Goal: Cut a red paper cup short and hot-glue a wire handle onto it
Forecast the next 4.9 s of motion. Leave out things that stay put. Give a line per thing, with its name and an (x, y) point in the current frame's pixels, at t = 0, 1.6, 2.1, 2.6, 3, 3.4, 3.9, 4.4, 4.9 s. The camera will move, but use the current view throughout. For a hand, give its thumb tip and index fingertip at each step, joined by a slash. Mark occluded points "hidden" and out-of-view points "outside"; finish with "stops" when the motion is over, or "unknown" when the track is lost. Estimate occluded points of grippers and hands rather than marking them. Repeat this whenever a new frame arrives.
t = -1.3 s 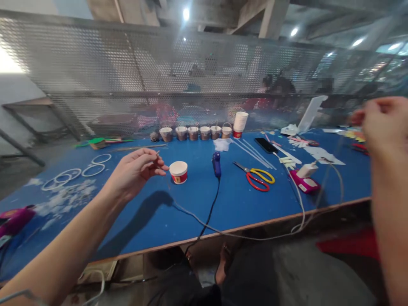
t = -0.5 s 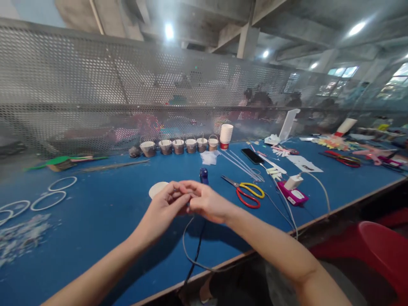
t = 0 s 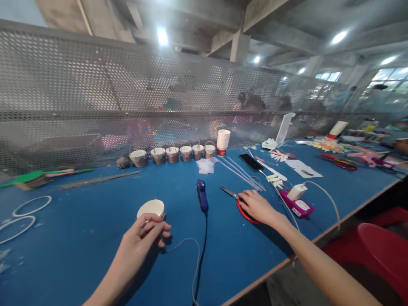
short red paper cup: (152, 212) (152, 212) (152, 212) (152, 212) (152, 212) (152, 212) (155, 217) (158, 218) (165, 224)
blue hot glue gun: (202, 195) (202, 195) (202, 195) (202, 195) (202, 195) (202, 195) (202, 195) (202, 195) (208, 185)
grey wire for the handle: (196, 247) hidden hidden hidden (190, 249) (192, 281) (196, 268) (196, 252) (196, 252)
red and yellow scissors: (242, 204) (242, 181) stops

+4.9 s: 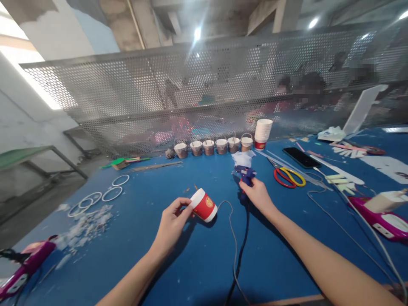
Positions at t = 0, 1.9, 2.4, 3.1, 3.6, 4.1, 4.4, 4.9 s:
short red paper cup: (204, 206) (185, 201) (185, 201) (189, 196) (199, 203) (204, 208) stops
blue hot glue gun: (244, 176) (238, 190) (235, 191) (236, 192) (236, 204) (231, 215) stops
right hand: (240, 182)/(240, 185) (229, 196)/(230, 203) (227, 197)/(228, 205) (226, 198)/(228, 203) (225, 212)/(225, 213) (222, 221)/(230, 228) stops

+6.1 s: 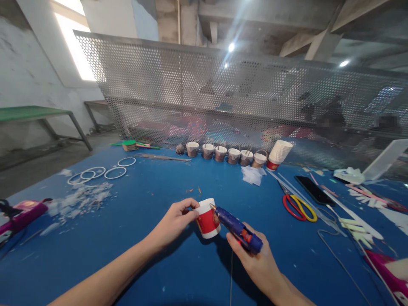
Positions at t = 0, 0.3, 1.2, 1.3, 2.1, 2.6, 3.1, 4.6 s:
blue hot glue gun: (238, 229) (240, 230) (241, 229) (240, 232) (237, 232) (240, 229) (238, 234) (227, 242)

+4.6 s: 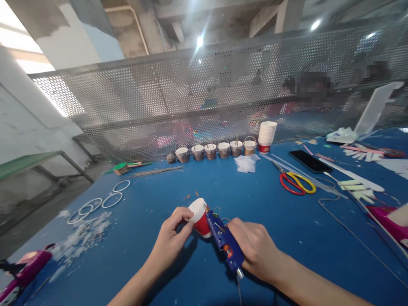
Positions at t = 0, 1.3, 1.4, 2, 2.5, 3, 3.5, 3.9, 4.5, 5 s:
short red paper cup: (200, 218) (200, 218) (201, 218) (202, 222) (201, 225) (200, 229) (199, 227) (193, 216) (191, 212) (198, 215)
blue hot glue gun: (224, 241) (232, 233) (233, 230) (234, 229) (234, 223) (232, 232) (229, 231) (245, 200) (244, 205) (244, 205)
left hand: (193, 219)/(194, 227) (196, 221)/(198, 230) (196, 221)/(198, 230) (193, 221)/(196, 232) (190, 222)/(190, 233) (189, 223)/(190, 234) (190, 223)/(189, 235) (185, 219)/(183, 230) (188, 216)/(185, 226) (194, 220)/(195, 228)
right hand: (229, 238)/(228, 244) (226, 238)/(235, 248) (225, 236)/(235, 246) (224, 237)/(234, 246) (226, 231)/(237, 241) (222, 239)/(231, 247) (222, 240)/(231, 248) (236, 205)/(238, 216) (252, 210)/(254, 206) (218, 224)/(219, 231)

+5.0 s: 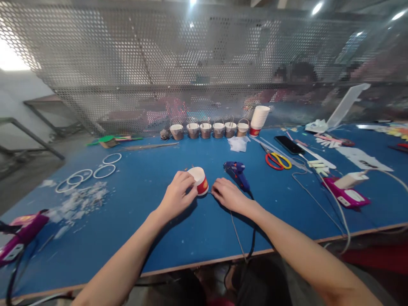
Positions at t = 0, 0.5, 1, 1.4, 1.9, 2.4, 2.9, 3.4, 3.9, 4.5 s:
short red paper cup: (198, 181) (202, 184) (204, 189) (207, 195) (207, 199) (206, 197) (205, 194) (204, 193) (203, 191) (203, 188)
grey wire for the handle: (235, 226) (239, 226) (241, 224) (241, 226) (242, 227) (243, 227) (244, 228) (244, 229) (245, 229) (241, 240)
left hand: (195, 185)/(196, 192) (199, 190)/(200, 197) (203, 190)/(200, 194) (201, 191)/(200, 195) (203, 192)/(201, 196) (203, 192)/(199, 199) (200, 194)/(198, 201) (200, 196)/(197, 205) (201, 195)/(200, 201) (197, 186)/(200, 187)
right hand: (213, 191)/(213, 196) (216, 187)/(215, 189) (212, 188)/(210, 191) (211, 188)/(209, 192) (210, 189)/(208, 194) (210, 190)/(208, 195) (210, 191)/(207, 197) (209, 193)/(207, 197) (211, 191)/(208, 195) (220, 223)/(210, 215)

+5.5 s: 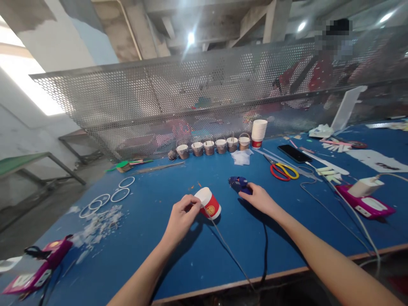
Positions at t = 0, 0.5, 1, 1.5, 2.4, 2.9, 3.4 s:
blue hot glue gun: (240, 185) (242, 181) (234, 215) (228, 221) (230, 218) (231, 213) (229, 218)
right hand: (240, 193)/(241, 191) (238, 187)/(236, 186) (227, 220)/(231, 222) (226, 225)/(228, 225) (227, 222)/(228, 223) (227, 218)/(229, 221) (226, 221)/(228, 224)

